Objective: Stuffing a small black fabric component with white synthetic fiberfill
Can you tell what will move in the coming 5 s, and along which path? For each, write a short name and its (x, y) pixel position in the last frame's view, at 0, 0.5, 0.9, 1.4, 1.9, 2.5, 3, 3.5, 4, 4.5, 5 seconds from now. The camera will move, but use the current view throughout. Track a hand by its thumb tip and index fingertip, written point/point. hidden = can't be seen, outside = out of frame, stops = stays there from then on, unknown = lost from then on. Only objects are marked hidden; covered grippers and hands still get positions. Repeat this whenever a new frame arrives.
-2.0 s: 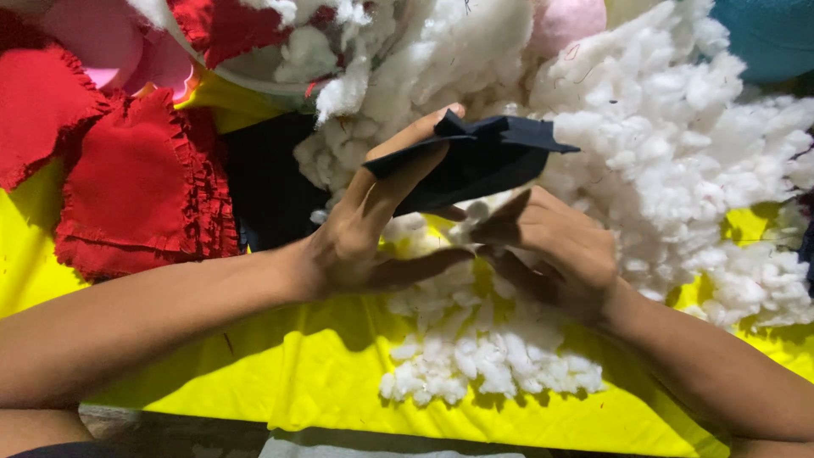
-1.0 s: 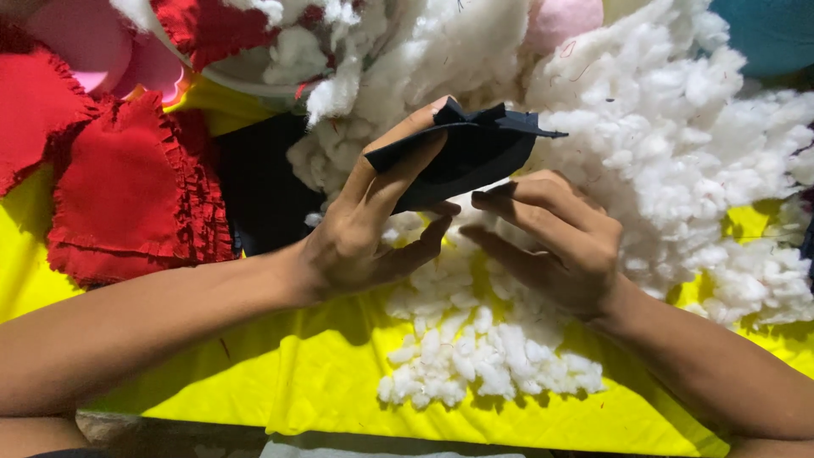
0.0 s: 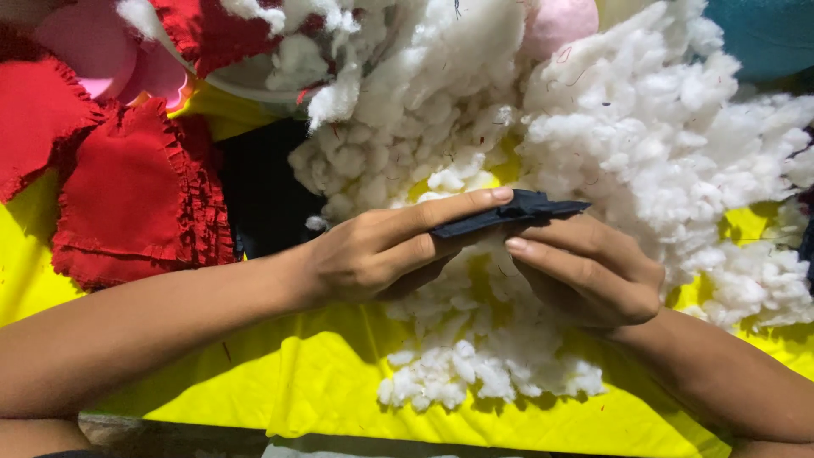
small black fabric pouch: (511, 212) (515, 216) (496, 224) (488, 222) (489, 221) (485, 208) (475, 216) (482, 209) (485, 206) (491, 207) (491, 218)
white fiberfill tuft: hidden hidden (462, 252) (464, 254) (475, 249) (469, 238) (454, 264) (454, 250) (448, 255) (446, 253) (452, 270)
left hand: (441, 245)/(490, 200) (445, 245)/(498, 209) (433, 252)/(449, 233) (436, 239)/(446, 229) (443, 244)/(427, 241) (438, 248)/(441, 227) (442, 261)/(451, 238) (442, 245)/(458, 225) (432, 250)/(457, 227) (435, 252)/(456, 226) (437, 262)/(465, 234)
right hand: (513, 247)/(512, 245) (514, 237)/(513, 231) (494, 272)/(488, 245) (496, 267)/(483, 248) (513, 264)/(505, 253) (504, 244)/(509, 235) (479, 259)/(472, 245) (484, 261)/(478, 249) (489, 252)/(487, 249) (510, 254)/(536, 262) (484, 266)/(490, 246)

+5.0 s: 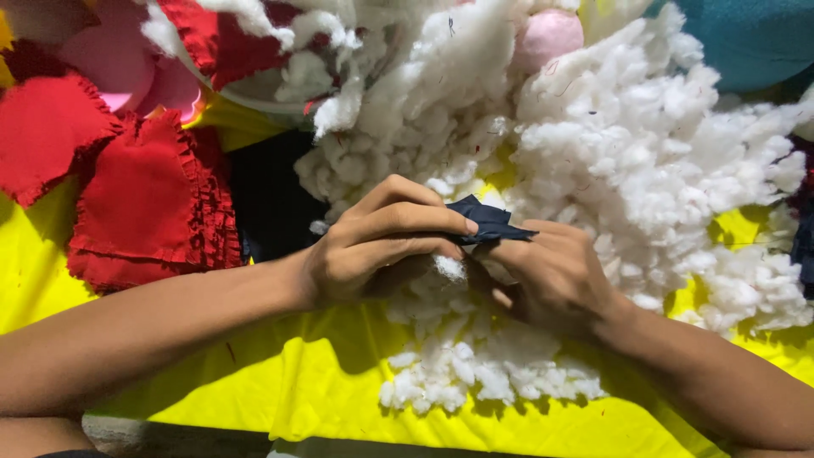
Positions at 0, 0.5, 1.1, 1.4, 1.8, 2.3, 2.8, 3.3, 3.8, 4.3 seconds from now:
small black fabric pouch: (486, 220) (487, 220) (489, 214) (493, 214) (484, 210) (480, 215) (486, 202) (491, 180) (464, 206) (464, 193)
white fiberfill tuft: (449, 267) (452, 271) (457, 277) (459, 278) (458, 276) (469, 293) (470, 258) (494, 219) (475, 211) (465, 230)
left hand: (435, 258)/(461, 233) (450, 263)/(463, 234) (446, 271)/(467, 246) (447, 273)/(467, 246) (449, 272)/(470, 246) (471, 275)/(485, 246) (461, 248)/(477, 226) (442, 224)/(468, 197) (422, 258)/(428, 253) (452, 230)/(460, 210)
right hand: (481, 268)/(486, 248) (485, 253)/(525, 272) (490, 256)/(529, 275) (488, 255)/(525, 268) (495, 256)/(525, 277) (484, 258)/(504, 268) (471, 276)/(478, 237) (508, 233)/(512, 224) (490, 217)/(495, 211) (486, 252)/(477, 226)

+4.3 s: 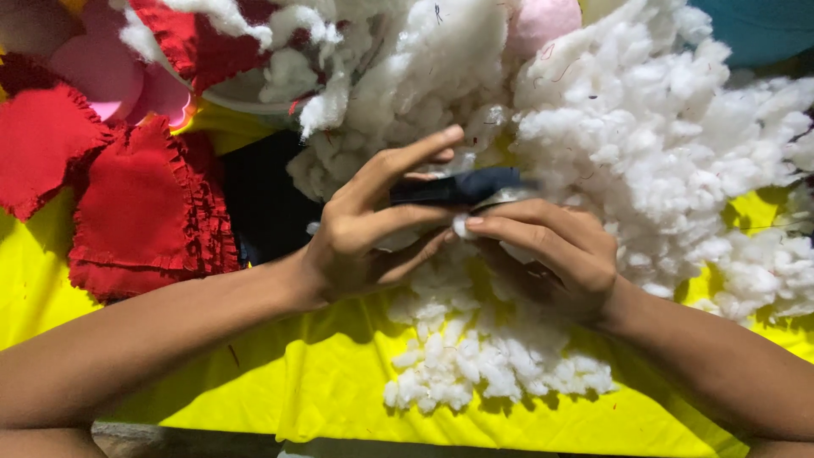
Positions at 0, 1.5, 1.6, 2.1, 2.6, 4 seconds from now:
small black fabric pouch: (460, 188) (492, 180) (496, 182) (503, 202) (515, 201) (486, 199)
left hand: (449, 227)/(456, 206) (446, 222)/(465, 197) (446, 225)/(464, 205) (447, 232)/(484, 203) (460, 248)/(495, 223) (443, 233)/(456, 194)
right hand: (486, 249)/(475, 222) (497, 220)/(501, 216) (498, 228)/(499, 222) (483, 231)/(480, 218) (490, 244)/(492, 240) (479, 225)/(493, 212)

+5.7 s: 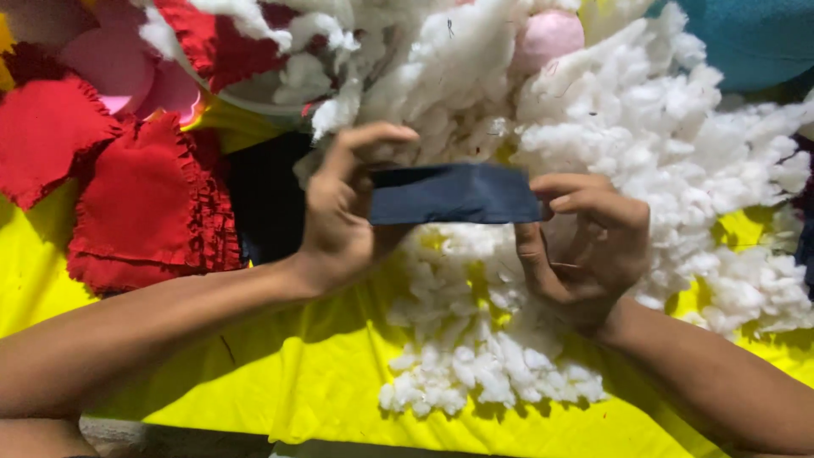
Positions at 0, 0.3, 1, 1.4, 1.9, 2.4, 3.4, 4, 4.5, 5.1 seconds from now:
small black fabric pouch: (453, 193) (433, 168) (442, 166) (453, 177) (461, 189) (471, 215) (483, 210) (499, 213) (498, 222) (492, 221)
white fiberfill tuft: hidden (458, 225) (496, 227) (506, 223) (472, 230) (478, 231) (491, 224) hidden hidden hidden
left hand: (435, 209)/(408, 140) (421, 190)/(393, 154) (436, 196)/(410, 164) (435, 206)/(437, 208) (445, 226)/(427, 188) (457, 256)/(471, 234) (453, 250)/(468, 194) (457, 245)/(486, 220) (462, 257)/(493, 229) (454, 253)/(485, 227)
right hand: (524, 218)/(556, 209) (462, 239)/(476, 229) (511, 252)/(531, 234) (536, 244)/(560, 246) (499, 237)/(491, 229) (503, 220)/(499, 219) (513, 236)/(506, 231) (498, 233)/(500, 232) (486, 280)/(520, 209) (465, 285)/(524, 200)

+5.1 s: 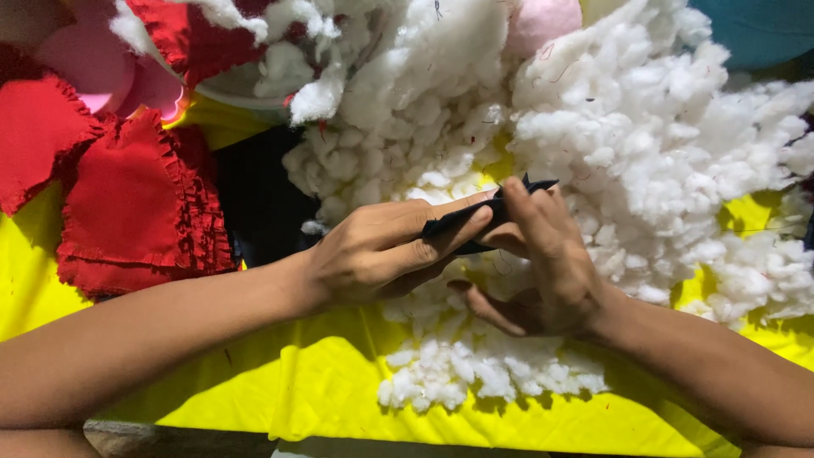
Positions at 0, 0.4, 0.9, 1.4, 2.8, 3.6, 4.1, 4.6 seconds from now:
small black fabric pouch: (486, 214) (467, 182) (476, 193) (488, 207) (448, 207) (461, 223) (450, 227) (471, 238)
white fiberfill tuft: hidden (460, 235) (499, 212) hidden hidden hidden hidden hidden
left hand: (447, 247)/(478, 220) (446, 233)/(439, 161) (442, 232)/(452, 175) (443, 235)/(474, 207) (410, 225)/(436, 192) (443, 233)/(437, 195) (445, 239)/(446, 199) (446, 241)/(434, 196)
right hand: (460, 279)/(518, 191) (450, 271)/(482, 239) (511, 219)/(521, 217) (494, 245)/(513, 201) (486, 260)/(493, 232) (475, 238)/(471, 208) (480, 240)/(472, 216) (508, 262)/(496, 206)

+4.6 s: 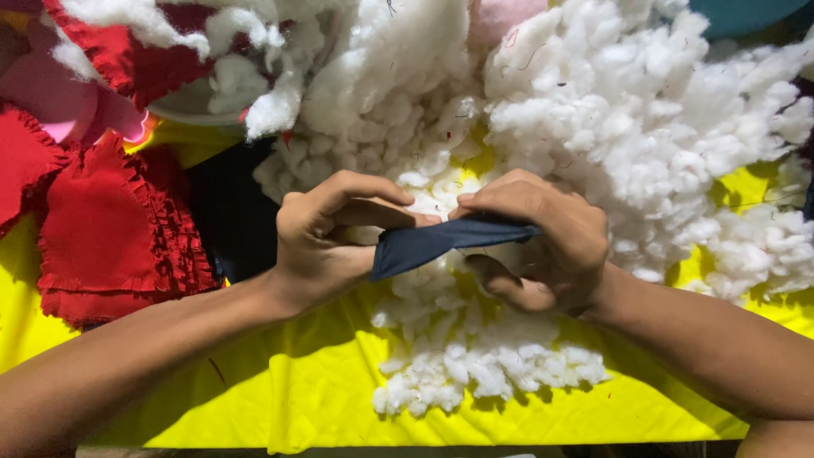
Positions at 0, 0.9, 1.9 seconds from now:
right hand: (481, 264)/(468, 206) (465, 232)/(461, 212) (472, 229)/(463, 202)

